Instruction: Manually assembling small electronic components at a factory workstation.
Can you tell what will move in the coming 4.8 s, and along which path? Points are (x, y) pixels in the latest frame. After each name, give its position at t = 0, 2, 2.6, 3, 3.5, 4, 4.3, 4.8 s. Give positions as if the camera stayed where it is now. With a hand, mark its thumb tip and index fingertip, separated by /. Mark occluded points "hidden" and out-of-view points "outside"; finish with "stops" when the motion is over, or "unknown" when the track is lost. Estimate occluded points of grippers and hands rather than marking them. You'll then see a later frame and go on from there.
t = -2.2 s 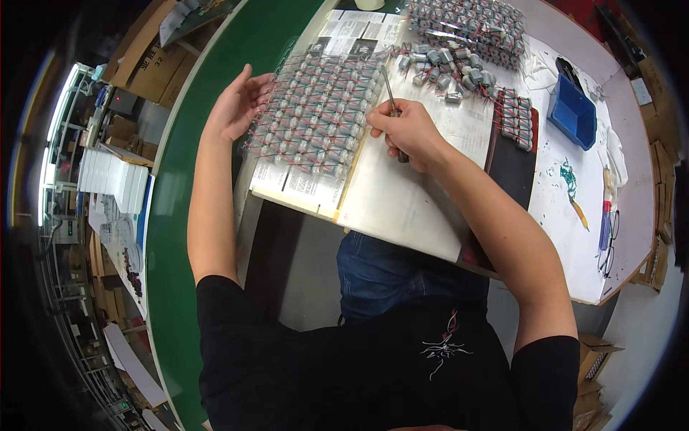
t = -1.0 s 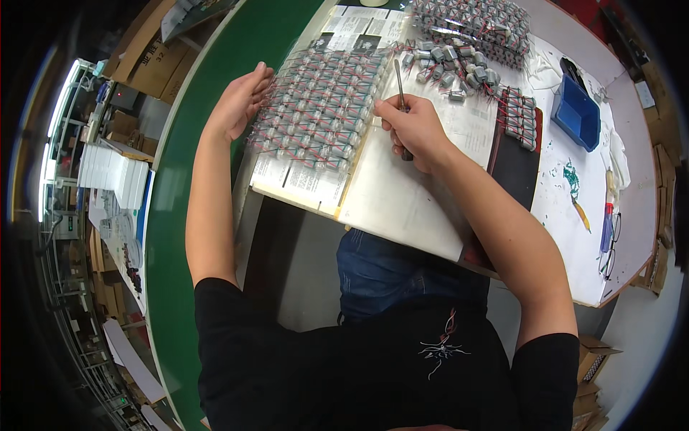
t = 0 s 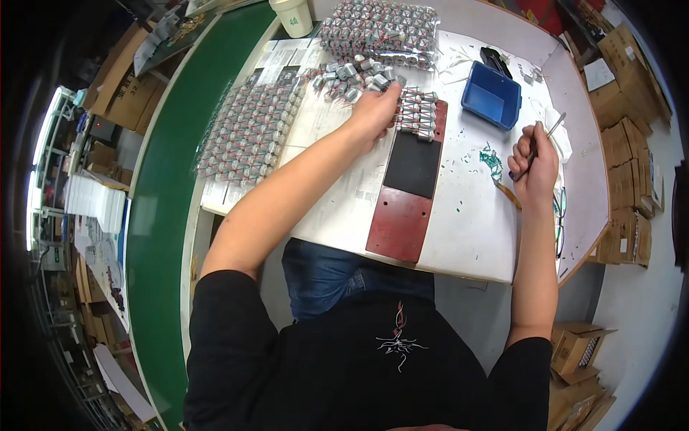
flat screwdriver with dark handle: (537, 145) (521, 149) (520, 149) (526, 152) (532, 154) (541, 157) stops
bunch of small wired motors: (408, 110) (418, 112) (419, 112) (387, 100) (218, 91) (229, 96) (230, 95) (236, 99)
left hand: (400, 88)/(398, 106) (403, 89)/(391, 95) (408, 89)/(397, 101) (384, 74)/(371, 87) (218, 73)/(212, 92) (229, 82)/(222, 93) (230, 78)/(228, 81) (245, 85)/(235, 78)
right hand: (539, 121)/(525, 130) (520, 126)/(509, 136) (520, 126)/(509, 136) (527, 126)/(514, 135) (533, 135)/(522, 142) (545, 144)/(532, 145) stops

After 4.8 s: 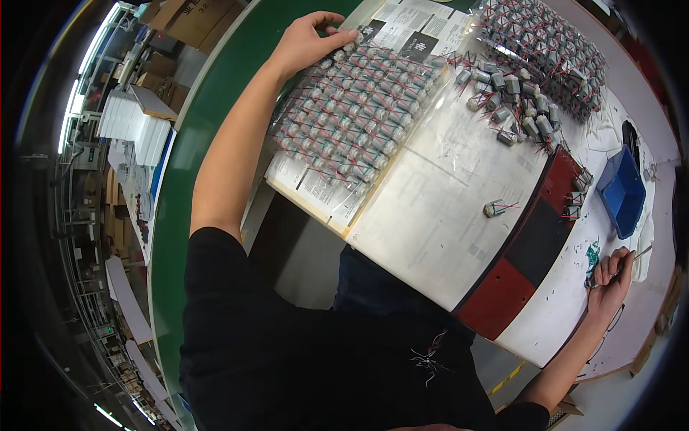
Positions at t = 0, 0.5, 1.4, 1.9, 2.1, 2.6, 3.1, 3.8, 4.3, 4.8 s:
bunch of small wired motors: (340, 52) (336, 50) (333, 51) (332, 54) (332, 53) (330, 53) (333, 53) (361, 59) (361, 59) hidden
small silver motor with leads: (494, 209) (494, 209) (494, 209) (494, 209) (494, 209) (494, 209) (494, 209) (494, 209) (493, 199) (561, 222)
left hand: (355, 37)/(340, 22) (351, 45)/(320, 25) (341, 40)/(328, 23) (338, 40)/(330, 28) (333, 36)/(326, 30) (333, 38)/(321, 30) (333, 52)/(323, 30) (463, 181)/(494, 168) (485, 201)/(493, 192) (552, 229)/(562, 218)
right hand: (630, 255)/(621, 249) (629, 253)/(619, 248) (629, 253)/(618, 251) (628, 253)/(618, 251) (628, 253)/(618, 250) (628, 252)/(617, 250) (628, 251)/(617, 250) (628, 246)/(616, 246) (624, 239)/(608, 240) (624, 238)/(608, 240)

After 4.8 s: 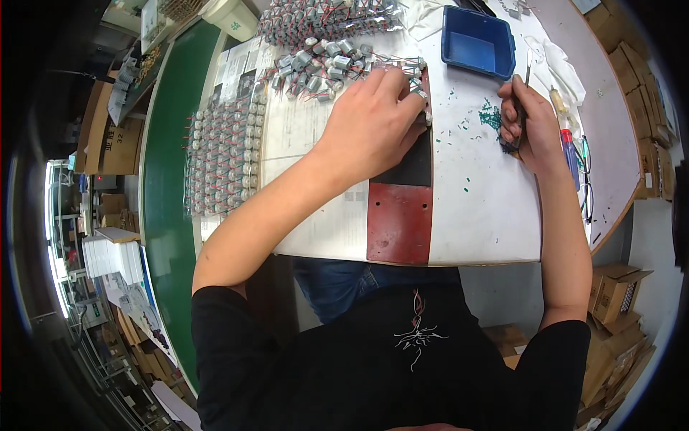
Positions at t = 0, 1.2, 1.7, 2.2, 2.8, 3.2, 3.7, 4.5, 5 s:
flat screwdriver with dark handle: (521, 106) (518, 104) hidden hidden (513, 106) (537, 107) stops
bunch of small wired motors: (416, 82) hidden (408, 89) (414, 88) (413, 94) (188, 134) (196, 152) (203, 155) (204, 155)
small silver motor with leads: (422, 116) hidden (407, 116) (407, 116) (403, 123) (280, 154) (192, 189) hidden hidden
left hand: (417, 129)/(411, 112) (436, 88)/(436, 69) (390, 62)/(382, 61) (402, 60)/(385, 73) (408, 57)/(392, 73) (177, 113)/(184, 126) (186, 147)/(188, 164) (192, 146)/(186, 148) (200, 140)/(184, 141)

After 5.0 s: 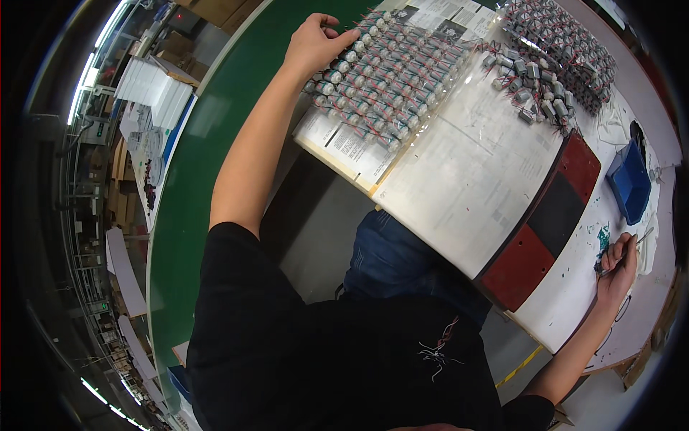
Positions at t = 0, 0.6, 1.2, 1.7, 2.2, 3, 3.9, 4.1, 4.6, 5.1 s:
flat screwdriver with dark handle: (624, 252) (624, 253) (554, 185) (436, 118) (541, 190) (577, 241) (637, 254) (621, 218) hidden hidden
handful of loose silver motors: hidden hidden hidden hidden (532, 104) (532, 104) (534, 115) (526, 143) (504, 130) (499, 132)
left hand: (358, 37)/(333, 26) (366, 45)/(332, 23) (318, 20)/(329, 43) (322, 19)/(337, 47) outside/(418, 0) (477, 52)/(469, 55) (544, 151)/(536, 131) (522, 178)/(524, 158) (514, 191)/(525, 163) (523, 185)/(523, 167)
right hand: (633, 239)/(622, 234) (633, 238)/(622, 235) (528, 185)/(523, 192) (416, 120)/(423, 142) (521, 178)/(508, 201) (567, 231)/(551, 248) (630, 236)/(615, 238) (613, 205)/(606, 212) (570, 126)/(582, 131) (567, 133)/(573, 130)

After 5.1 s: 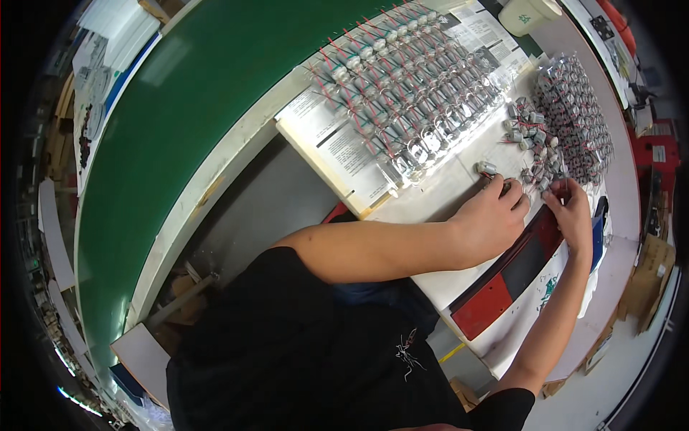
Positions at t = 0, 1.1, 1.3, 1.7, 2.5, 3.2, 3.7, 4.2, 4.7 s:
flat screwdriver with dark handle: hidden (324, 36) (322, 47) (333, 54) (349, 76) (577, 297) (556, 292) (537, 298) (561, 296)
handful of loose silver motors: (500, 181) hidden hidden hidden hidden (499, 191) (504, 203) (501, 196) (501, 196)
small silver motor with leads: (552, 191) (316, 72) (315, 78) (318, 80) (319, 86) (355, 86) hidden hidden hidden
small silver motor with leads: hidden hidden hidden hidden hidden hidden (528, 229) (523, 271) (524, 280)
left hand: (500, 230)/(505, 213) (530, 221)/(538, 204) (540, 226)/(544, 211) (540, 223)/(550, 206) (535, 231)/(549, 211) (498, 236)/(514, 224) (516, 241)/(538, 221) (511, 269)/(534, 266) (510, 282)/(533, 278)
right hand: (548, 191)/(554, 189) (323, 69)/(329, 59) (325, 70)/(326, 60) (339, 72)/(334, 63) (354, 87)/(356, 74) (571, 282)/(573, 279) (546, 295)/(552, 290) (530, 307)/(536, 303) (542, 289)/(547, 284)

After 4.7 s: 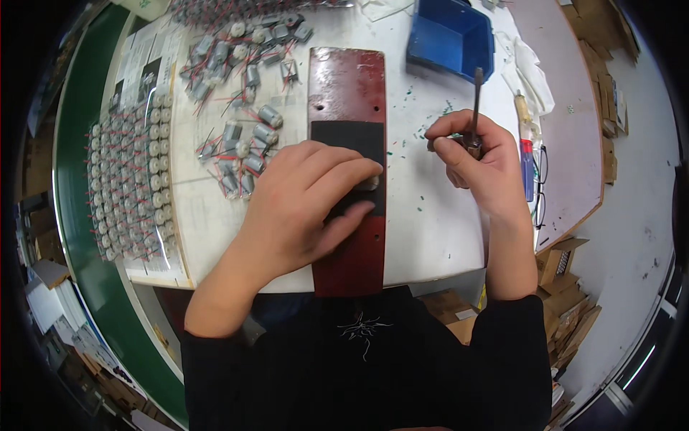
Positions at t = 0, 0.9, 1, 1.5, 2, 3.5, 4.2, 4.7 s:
flat screwdriver with dark handle: (474, 127) (451, 157) (448, 158) (425, 144) (420, 145) (414, 148) (424, 173) (423, 172)
small silver motor with leads: (368, 182) (374, 191) (374, 192) (374, 181) (369, 187) (378, 180) (381, 177) (376, 184)
tiny green component: (430, 144) (385, 185) (383, 185) (379, 174) (380, 178) hidden hidden hidden
left hand: (356, 200)/(370, 172) (362, 196)/(365, 185) (362, 195)/(366, 182) (356, 182)/(360, 170) (355, 191)/(359, 174) (373, 192)/(374, 173) (374, 189)/(370, 173) (375, 195)/(372, 178)
right hand: (433, 148)/(436, 136) (390, 191)/(392, 173) (389, 184)/(393, 168) (386, 181)/(391, 173) (383, 179)/(387, 167) (398, 164)/(400, 163) (415, 174)/(436, 183) (417, 172)/(448, 183)

